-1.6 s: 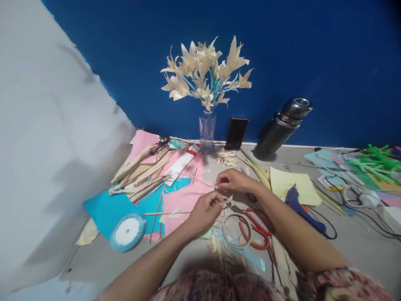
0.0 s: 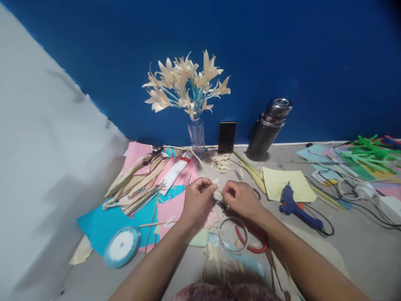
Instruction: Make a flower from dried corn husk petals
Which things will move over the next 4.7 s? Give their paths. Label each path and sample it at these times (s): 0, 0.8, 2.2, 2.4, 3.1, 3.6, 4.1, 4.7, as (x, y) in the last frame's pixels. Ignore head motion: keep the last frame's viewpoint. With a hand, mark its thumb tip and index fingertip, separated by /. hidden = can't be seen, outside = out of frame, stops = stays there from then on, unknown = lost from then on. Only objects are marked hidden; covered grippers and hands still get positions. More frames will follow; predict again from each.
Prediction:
pale corn husk strip: (209, 176) (221, 207) (214, 200) (214, 199) (219, 225) hidden hidden hidden
thin tan corn husk strip: (151, 224) (151, 224) hidden hidden (184, 212) (213, 215) (216, 213) (217, 214)
long wooden skewer: (163, 223) (163, 223) (163, 223) (166, 226) (164, 215) stops
left hand: (219, 186)/(213, 189) (225, 200)/(218, 193) (151, 217)/(150, 220) (147, 213)/(149, 216) (182, 201)/(179, 205) (213, 202)/(211, 202) (215, 202)/(212, 205) (218, 203)/(212, 205)
right hand: (226, 194)/(224, 197) (219, 194)/(223, 199) (216, 204)/(219, 212) (215, 206)/(219, 213) (209, 206)/(206, 209) (214, 201)/(215, 205) (217, 204)/(217, 208) (217, 204)/(216, 207)

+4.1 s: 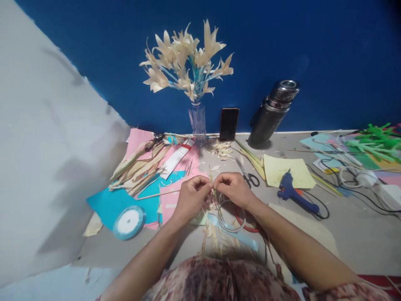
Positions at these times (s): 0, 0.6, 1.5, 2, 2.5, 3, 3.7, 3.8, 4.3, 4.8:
thin tan corn husk strip: (214, 194) (215, 194) (214, 196) (214, 192) (213, 193) (212, 189) (216, 192) (215, 186) (219, 180) (216, 191)
left hand: (213, 184)/(211, 187) (216, 185)/(210, 187) (214, 187)/(213, 189) (213, 185)/(212, 188) (213, 187)/(212, 192) (211, 185)/(210, 192) (216, 188)/(214, 194) (211, 187)/(205, 194) (164, 171)/(159, 168) (222, 188)/(219, 193)
right hand: (216, 186)/(215, 190) (215, 186)/(214, 189) (217, 187)/(216, 191) (219, 186)/(218, 190) (217, 186)/(216, 190) (215, 186)/(212, 188) (219, 186)/(218, 190) (222, 181)/(220, 185) (221, 175)/(222, 180) (217, 182)/(210, 178)

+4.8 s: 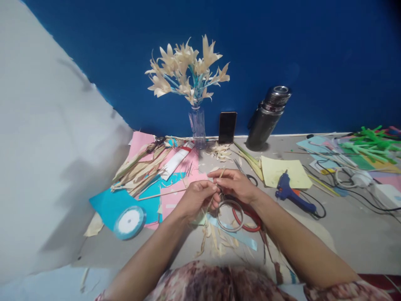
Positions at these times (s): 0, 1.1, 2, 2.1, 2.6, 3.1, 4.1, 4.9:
thin tan corn husk strip: (215, 191) (205, 201) (209, 187) stops
left hand: (220, 186)/(217, 192) (210, 188)/(207, 194) (215, 186)/(206, 180) (214, 186)/(207, 179) (205, 189)/(208, 193) (208, 188)/(211, 189) (206, 183)/(206, 185) (203, 181)/(202, 183)
right hand: (216, 181)/(209, 178) (218, 182)/(210, 178) (212, 186)/(209, 189) (210, 186)/(210, 189) (209, 191)/(213, 191) (210, 188)/(212, 189) (210, 186)/(214, 190) (213, 177)/(209, 187)

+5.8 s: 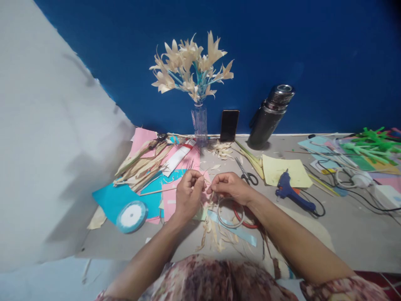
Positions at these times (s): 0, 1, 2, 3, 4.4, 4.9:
left hand: (202, 177)/(201, 180) (196, 173)/(194, 177) (207, 187)/(209, 191) (215, 188)/(214, 191) (217, 193)/(216, 197) (215, 192)/(215, 198)

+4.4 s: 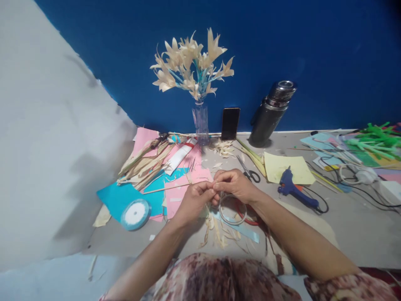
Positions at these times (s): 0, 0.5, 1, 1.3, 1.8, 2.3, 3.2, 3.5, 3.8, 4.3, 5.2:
thin tan corn husk strip: (213, 185) (213, 183) (216, 179) (212, 180) (210, 179) (209, 181) (209, 181) (208, 178) (207, 178) (206, 181) (205, 187)
left hand: (219, 190)/(219, 194) (218, 188)/(217, 195) (219, 185)/(217, 184) (212, 182)/(210, 186) (206, 176)/(209, 185) (208, 182)/(209, 187) (209, 180)/(209, 181) (206, 176)/(207, 176) (206, 178)/(207, 176) (206, 176)/(211, 172) (208, 180)/(202, 187)
right hand: (213, 187)/(216, 190) (212, 188)/(208, 184) (214, 179)/(216, 180) (213, 181)/(210, 175) (216, 174)/(214, 174) (214, 180)/(212, 180) (209, 183)/(210, 188) (210, 178)/(210, 184) (208, 179)/(209, 187) (206, 181)/(205, 189) (205, 189)/(209, 190)

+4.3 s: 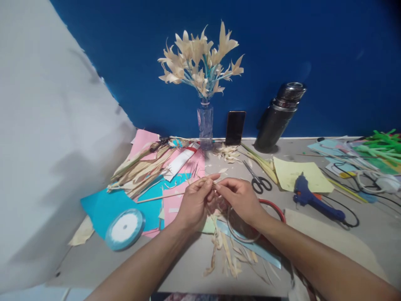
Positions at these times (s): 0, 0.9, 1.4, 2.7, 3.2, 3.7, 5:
thin tan corn husk strip: (214, 185) (213, 192) (213, 188) (216, 195) (217, 197) (223, 191) (221, 187)
left hand: (215, 178)/(219, 175) (217, 184)/(209, 193) (212, 178)/(215, 186) (219, 185)/(212, 195) (222, 187)/(213, 196) (214, 181)/(216, 177) (227, 192)/(222, 191)
right hand: (215, 186)/(212, 195) (213, 195)/(217, 197) (215, 190)/(216, 195) (214, 195)/(217, 201) (214, 198)/(216, 206) (226, 193)/(228, 200) (221, 185)/(224, 190)

